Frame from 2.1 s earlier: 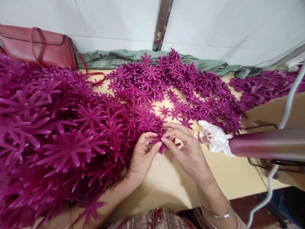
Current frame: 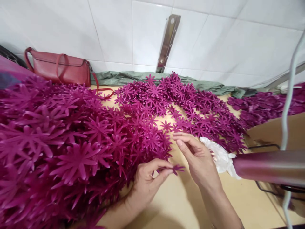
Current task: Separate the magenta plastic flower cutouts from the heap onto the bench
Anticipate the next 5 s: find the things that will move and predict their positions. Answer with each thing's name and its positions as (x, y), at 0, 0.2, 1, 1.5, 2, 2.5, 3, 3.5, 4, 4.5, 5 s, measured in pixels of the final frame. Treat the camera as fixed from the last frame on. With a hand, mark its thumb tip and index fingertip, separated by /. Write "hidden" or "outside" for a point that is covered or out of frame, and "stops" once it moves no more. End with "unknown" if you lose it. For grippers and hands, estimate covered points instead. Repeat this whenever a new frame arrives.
magenta flower cutout: (176, 169) (164, 162) hidden hidden hidden hidden hidden hidden hidden hidden hidden
magenta flower cutout: hidden hidden (185, 141) (188, 143) (169, 158) (186, 145) (173, 151) (170, 160) (184, 148) (161, 158) (164, 152)
left hand: (172, 170)/(174, 168) (164, 159)/(162, 161) (156, 151)/(153, 147) (155, 154)/(153, 146) (158, 157)/(163, 156) (152, 151)/(153, 143) (149, 150)/(146, 137) (161, 157)/(160, 152) (151, 148)/(148, 151) (157, 150)/(150, 152) (164, 159)/(160, 149)
right hand: (179, 140)/(174, 139) (171, 156)/(169, 145) (193, 138)/(186, 137) (184, 142)/(182, 148) (166, 155)/(165, 161) (182, 145)/(178, 151) (168, 151)/(166, 152) (160, 163)/(169, 162) (180, 145)/(176, 145) (162, 158)/(162, 145) (167, 154)/(169, 163)

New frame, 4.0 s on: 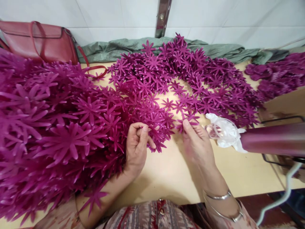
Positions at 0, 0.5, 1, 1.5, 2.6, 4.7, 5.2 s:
large heap of magenta flower cutouts: (64, 130) (64, 130) (64, 130) (64, 130) (64, 130) (31, 148) (19, 156)
magenta flower cutout: (187, 124) (160, 136) (164, 130) (178, 122) (157, 129) hidden hidden
magenta flower cutout: (94, 197) (94, 197) (94, 197) (94, 197) (94, 197) (90, 184) hidden
left hand: (149, 126)/(147, 129) (156, 128)/(149, 130) (164, 137)/(160, 127) (153, 128)/(152, 129) (153, 128)/(152, 131) (157, 127)/(156, 114) (143, 112)/(138, 108)
right hand: (182, 121)/(177, 122) (162, 136)/(162, 122) (167, 132)/(169, 140) (181, 122)/(176, 126) (168, 129)/(165, 129) (86, 188)/(88, 182) (117, 121)/(121, 106)

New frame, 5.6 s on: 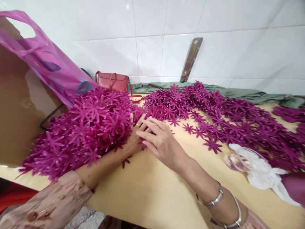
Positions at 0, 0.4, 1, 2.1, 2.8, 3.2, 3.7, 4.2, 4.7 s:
crumpled white tissue: (260, 170) (260, 170) (260, 170) (260, 170) (260, 170) (260, 170) (261, 167) (232, 202) (144, 175)
large heap of magenta flower cutouts: (102, 121) (106, 113) (99, 114) (83, 128) stops
magenta flower cutout: hidden hidden hidden hidden (178, 124) (180, 106) (191, 151) (176, 141) (168, 130)
right hand: (146, 140)/(138, 133) (174, 143)/(170, 137) (204, 146)/(197, 139) (195, 138)/(188, 132) (187, 136)/(184, 131) (217, 163)/(211, 157) (267, 179)/(278, 164) (214, 218)/(215, 202) (149, 188)/(141, 167)

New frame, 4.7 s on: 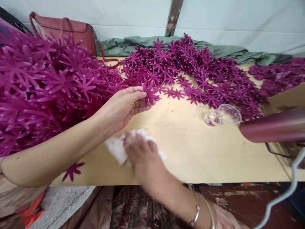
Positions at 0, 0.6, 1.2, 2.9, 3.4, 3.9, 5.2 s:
crumpled white tissue: (130, 145) (170, 156) (168, 130) (104, 134) (93, 167) (98, 139) (92, 127)
magenta flower cutout: (150, 94) (153, 108) (150, 101) (206, 151) hidden (194, 195) (155, 96)
left hand: (147, 94)/(146, 91) (153, 106)/(149, 105) (148, 102)/(146, 100) (191, 153)/(200, 146) (109, 131)/(228, 162) (185, 187)/(193, 178) (156, 97)/(154, 97)
right hand: (135, 155)/(125, 139) (184, 174)/(160, 153) (179, 142)/(161, 125) (109, 134)/(98, 134) (99, 172)/(80, 176) (122, 136)/(113, 135) unknown

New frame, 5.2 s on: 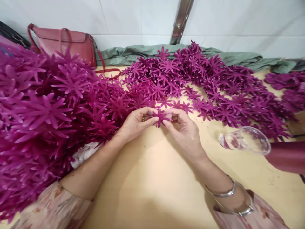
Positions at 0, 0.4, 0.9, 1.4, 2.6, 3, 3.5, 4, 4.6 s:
clear plastic cup: (245, 141) (245, 141) (245, 141) (245, 141) (245, 141) (245, 141) (245, 141) (245, 141) (240, 137)
magenta flower cutout: (161, 116) (161, 120) (161, 126) (164, 112) (180, 119) (183, 122) (179, 119) (210, 139) (258, 168)
left hand: (163, 119)/(160, 116) (164, 120)/(161, 120) (166, 121)/(158, 111) (160, 110)/(158, 107) (159, 110)/(161, 113) (164, 117)/(162, 116) (165, 121)/(164, 118) stops

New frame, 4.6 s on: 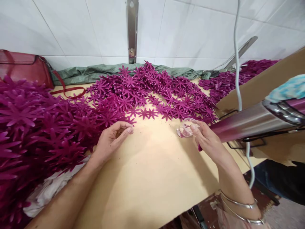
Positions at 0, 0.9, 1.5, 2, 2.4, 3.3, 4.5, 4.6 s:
clear plastic cup: (188, 128) (174, 124) stops
magenta flower cutout: (200, 147) (135, 133) (133, 130) (133, 131) (133, 129) (133, 126) (131, 126) (132, 128)
left hand: (133, 129)/(133, 129) (136, 138)/(136, 131) (132, 132)/(128, 122) (133, 132)/(132, 123) (131, 130)/(129, 121) (131, 128)/(130, 128) (128, 126)/(125, 129) (131, 129)/(128, 130)
right hand: (192, 125)/(188, 122) (134, 135)/(132, 112) (129, 135)/(128, 116) (132, 133)/(132, 135) (126, 139)/(133, 119) (134, 132)/(135, 126) (139, 127)/(140, 127) (137, 129)/(137, 129)

